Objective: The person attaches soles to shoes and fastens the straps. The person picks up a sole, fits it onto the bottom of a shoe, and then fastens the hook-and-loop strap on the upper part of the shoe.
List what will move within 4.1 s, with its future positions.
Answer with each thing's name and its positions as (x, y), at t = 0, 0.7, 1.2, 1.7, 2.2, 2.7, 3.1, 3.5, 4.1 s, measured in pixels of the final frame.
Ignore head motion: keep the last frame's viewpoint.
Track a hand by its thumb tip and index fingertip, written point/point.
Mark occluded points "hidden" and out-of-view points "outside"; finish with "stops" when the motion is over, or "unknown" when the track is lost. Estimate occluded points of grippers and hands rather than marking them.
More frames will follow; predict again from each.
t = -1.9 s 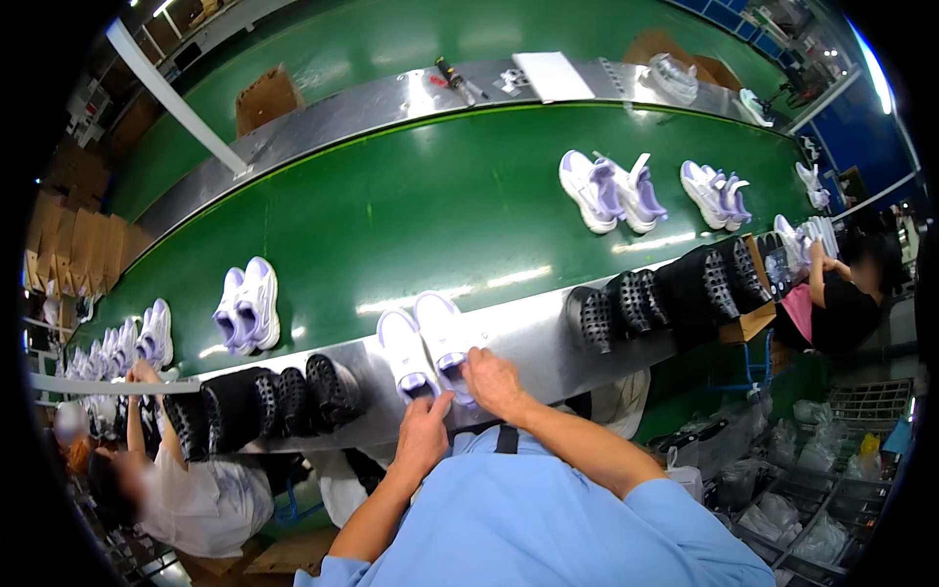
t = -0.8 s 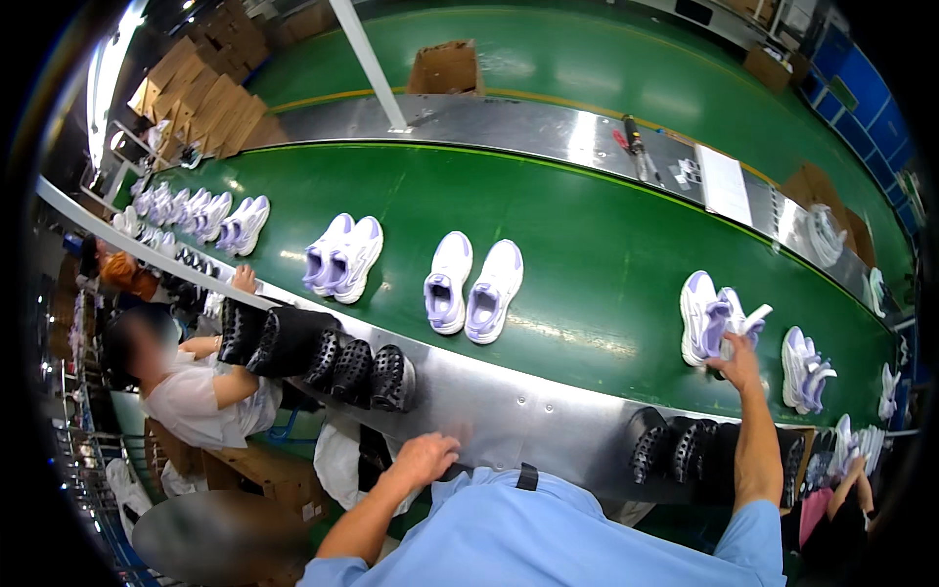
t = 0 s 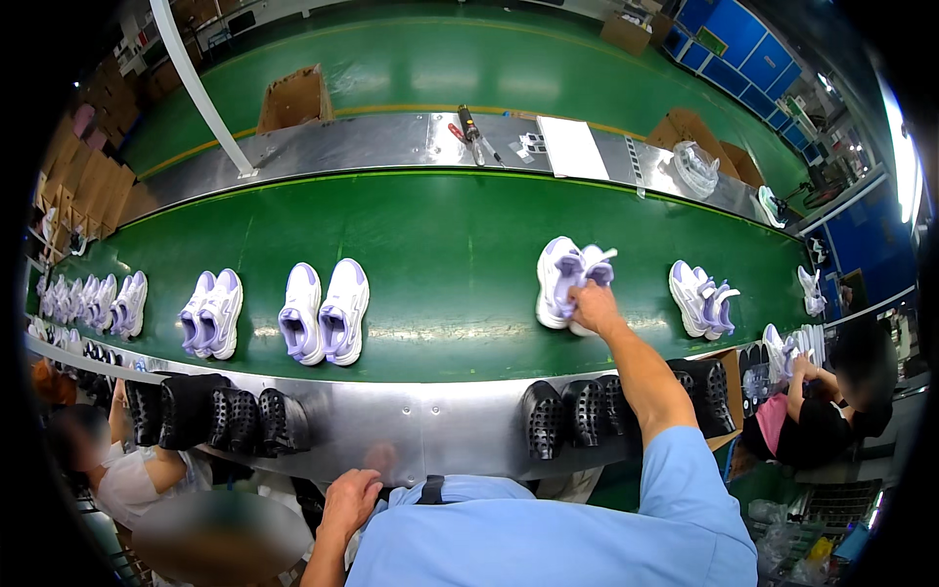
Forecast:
white and purple sneaker: (558, 282) (396, 426) (376, 437) (376, 437) (376, 437) (376, 437) (376, 437) (390, 421) (386, 423)
white and purple sneaker: (593, 282) (432, 398) (422, 418) (422, 418) (426, 412) (455, 411) (451, 403) (442, 415) (419, 429)
black perforated shoe insert: hidden hidden (600, 414) (488, 488) (449, 440) (465, 420) (461, 412) hidden hidden
left hand: (379, 485)/(377, 475) (403, 373)/(396, 356) (371, 405)/(373, 390) (464, 512)/(485, 468) (431, 403)/(431, 390) (450, 426)/(444, 373) (456, 432)/(436, 395) (403, 446)/(386, 423) (245, 446)/(218, 436)
right hand: (564, 317)/(569, 299) (426, 442)/(422, 424) (584, 444)/(613, 438) (489, 518)/(504, 488) (455, 463)/(474, 464) (466, 438)/(485, 420) (468, 421)/(481, 418) (455, 432)/(472, 425) (420, 467)/(436, 465)

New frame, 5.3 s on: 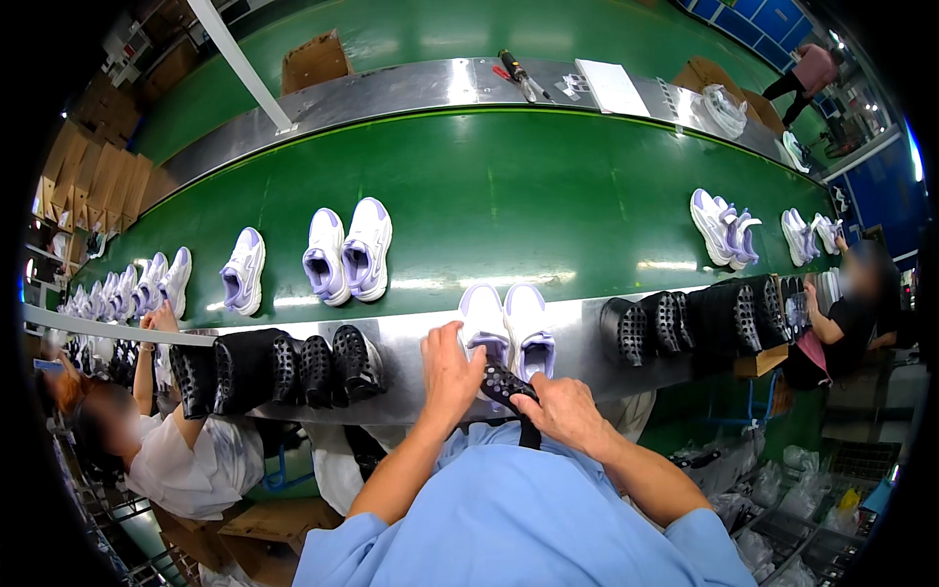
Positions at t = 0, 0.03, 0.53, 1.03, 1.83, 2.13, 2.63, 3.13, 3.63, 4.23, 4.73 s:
white and purple sneaker: (484, 332) (485, 332) (479, 336) (480, 336) (475, 340) (468, 341) (462, 335) (468, 352) (464, 372) (471, 401) (467, 361)
black perforated shoe insert: (506, 387) (507, 385) (501, 356) hidden hidden hidden hidden hidden hidden hidden hidden
left hand: (479, 347)/(470, 331) (479, 344)/(471, 326) (488, 346)/(489, 341) (477, 365)/(461, 323) (458, 364)/(449, 346) (460, 368)/(450, 344) (466, 378)/(471, 363) (445, 393)/(429, 363) (423, 384)/(436, 343) (434, 402)/(449, 364) (443, 391)/(429, 372)
right hand: (513, 402)/(537, 394) (516, 399)/(540, 391) (501, 373)/(511, 361) (489, 352)/(508, 343) (484, 365)/(472, 352) (463, 337)/(458, 334) (479, 316)/(479, 332) (481, 372)/(482, 368) (477, 393)/(484, 388) (471, 402)/(487, 397) (464, 393)/(470, 372)

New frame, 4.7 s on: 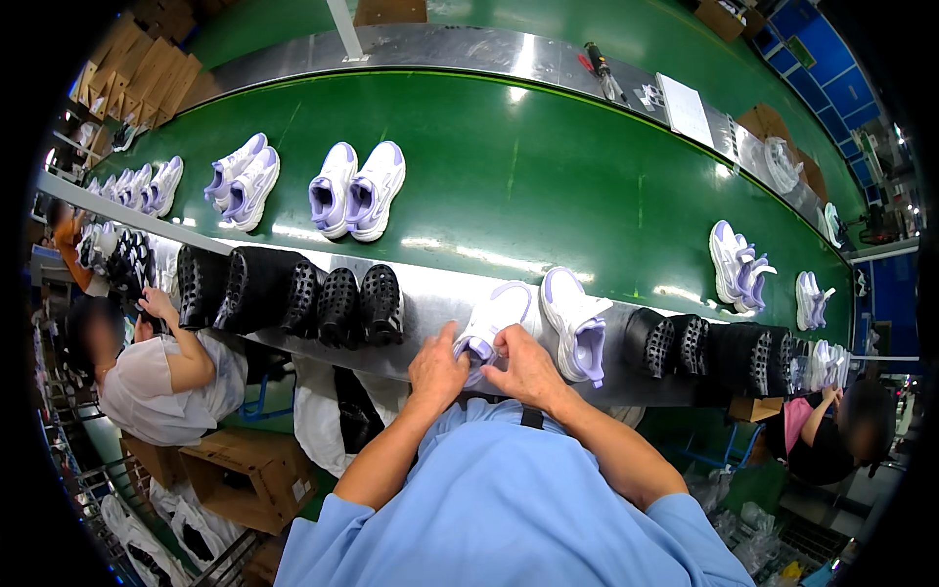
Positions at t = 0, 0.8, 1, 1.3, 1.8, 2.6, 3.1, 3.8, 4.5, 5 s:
left hand: (464, 356)/(453, 334) (465, 349)/(456, 349) (496, 366)/(485, 359) (532, 342)/(523, 334) (535, 351)/(526, 342) (540, 337)/(522, 341) (534, 337)/(521, 341) (530, 334)/(520, 342) (542, 339)/(540, 331) (461, 380)/(471, 369)
right hand: (489, 363)/(500, 343) (519, 356)/(520, 343) (592, 357)/(611, 345) (548, 351)/(567, 326) (559, 356)/(571, 338) (541, 346)/(538, 352) (555, 305)/(560, 314) (541, 335)/(543, 340) (550, 350)/(560, 346) (547, 351)/(556, 352)

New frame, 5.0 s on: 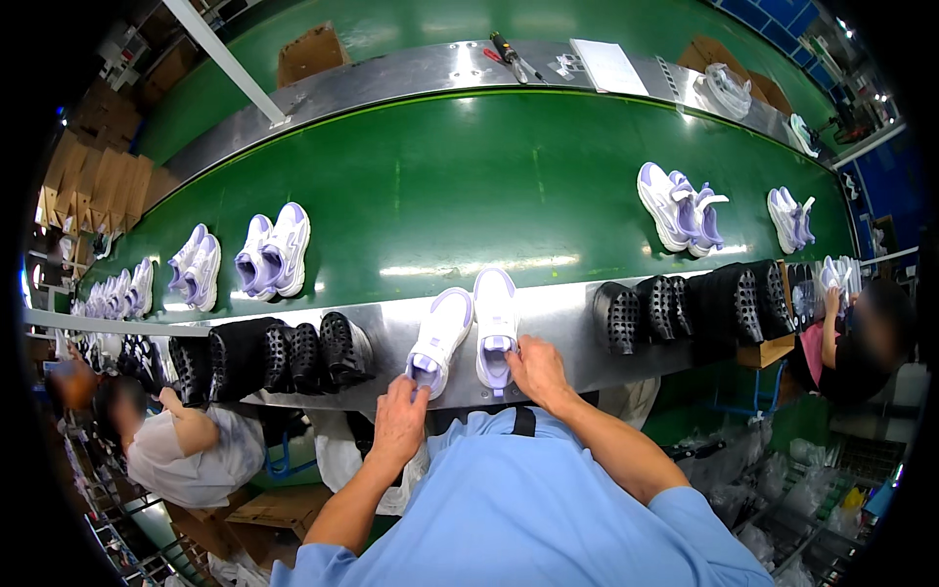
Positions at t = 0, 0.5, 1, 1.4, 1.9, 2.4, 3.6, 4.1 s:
white and purple sneaker: (440, 342) (429, 322) (375, 223) (342, 231) stops
white and purple sneaker: (496, 327) (474, 323) (416, 222) (383, 222) stops
white and purple sneaker: (662, 205) (662, 205) (662, 205) (655, 207) (491, 239) (465, 329) stops
white and purple sneaker: (697, 214) (697, 214) (697, 214) (685, 206) (537, 220) (536, 309) (536, 309) (498, 322)
black perforated shoe insert: hidden hidden hidden hidden hidden (658, 306) (561, 410) (523, 358)
left hand: (423, 402)/(429, 390) (467, 390)/(471, 368) (404, 272)/(404, 242) (422, 409)/(415, 394) (472, 336)/(444, 291) (414, 331)/(408, 305) (566, 398)/(566, 361) (501, 319)/(505, 297)
right hand: (507, 354)/(518, 352) (491, 354)/(502, 347) (646, 241)/(661, 244) (674, 230)/(688, 230) (525, 263)/(532, 254) (633, 340)/(643, 334) (576, 438)/(578, 423) (538, 367)/(554, 378)

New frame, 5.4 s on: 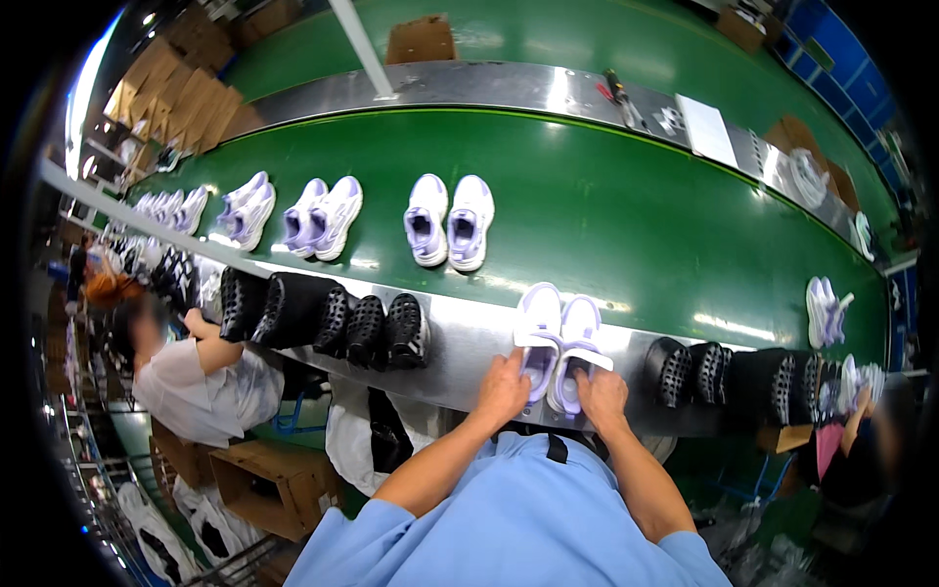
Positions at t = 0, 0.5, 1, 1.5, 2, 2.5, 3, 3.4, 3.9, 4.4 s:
black perforated shoe insert: (333, 320) (333, 320) (484, 313) (507, 337) (499, 393) (522, 396) (546, 395) stops
left hand: (526, 378)/(514, 353) (334, 347)/(313, 337) (445, 376)/(410, 343) (494, 393)/(468, 365) (473, 331)/(481, 332) (505, 330)/(510, 352) (502, 334)/(547, 352) (501, 334)/(546, 354) (506, 331)/(552, 353) (510, 331)/(555, 354)
right hand: (576, 373)/(591, 372) (565, 407)/(576, 409) (481, 347)/(474, 339) (510, 354)/(503, 345) (518, 396)/(531, 382) (548, 398)/(535, 411) (568, 412)/(527, 432) stops

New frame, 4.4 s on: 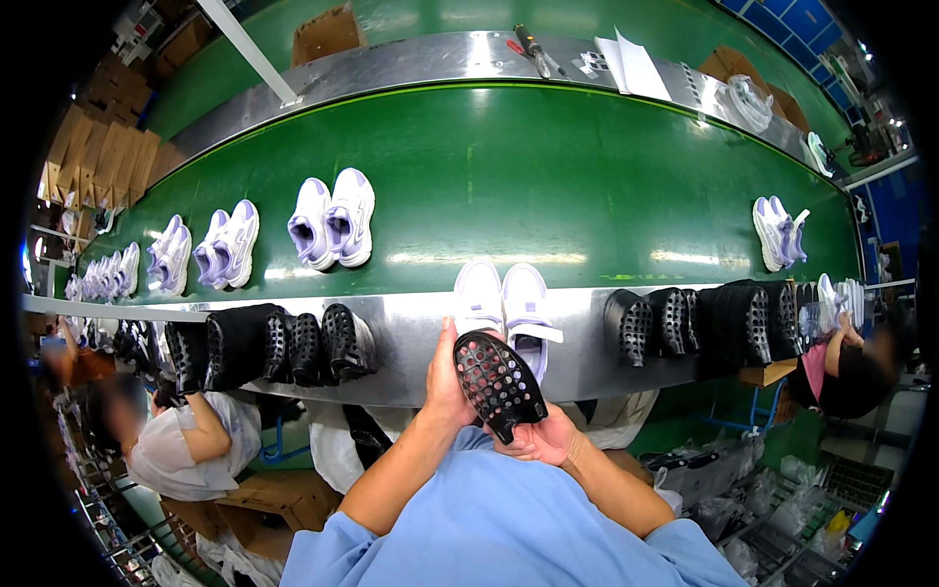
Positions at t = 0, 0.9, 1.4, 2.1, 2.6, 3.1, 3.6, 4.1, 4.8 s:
white and purple sneaker: (478, 304) (478, 304) (483, 317) (483, 320) (484, 325) (479, 319) (482, 320) (485, 317) (482, 334)
black perforated shoe insert: (499, 382) (507, 377) (515, 387) (500, 342) hidden hidden hidden hidden hidden
left hand: (442, 321)/(496, 336) (461, 309)/(510, 332) (475, 327)/(478, 292) (478, 328)/(491, 313) (476, 356)/(463, 305) (464, 353)/(458, 325) (454, 342)/(450, 323) (474, 346)/(484, 317) (473, 379)/(457, 346)
right hand: (526, 391)/(485, 430) (536, 383)/(507, 417) (533, 387)/(537, 408) (503, 365)/(504, 344) (493, 355)/(514, 329) (479, 342)/(478, 312) (469, 356)/(454, 346) (505, 344)/(512, 339) (510, 330)/(507, 320)

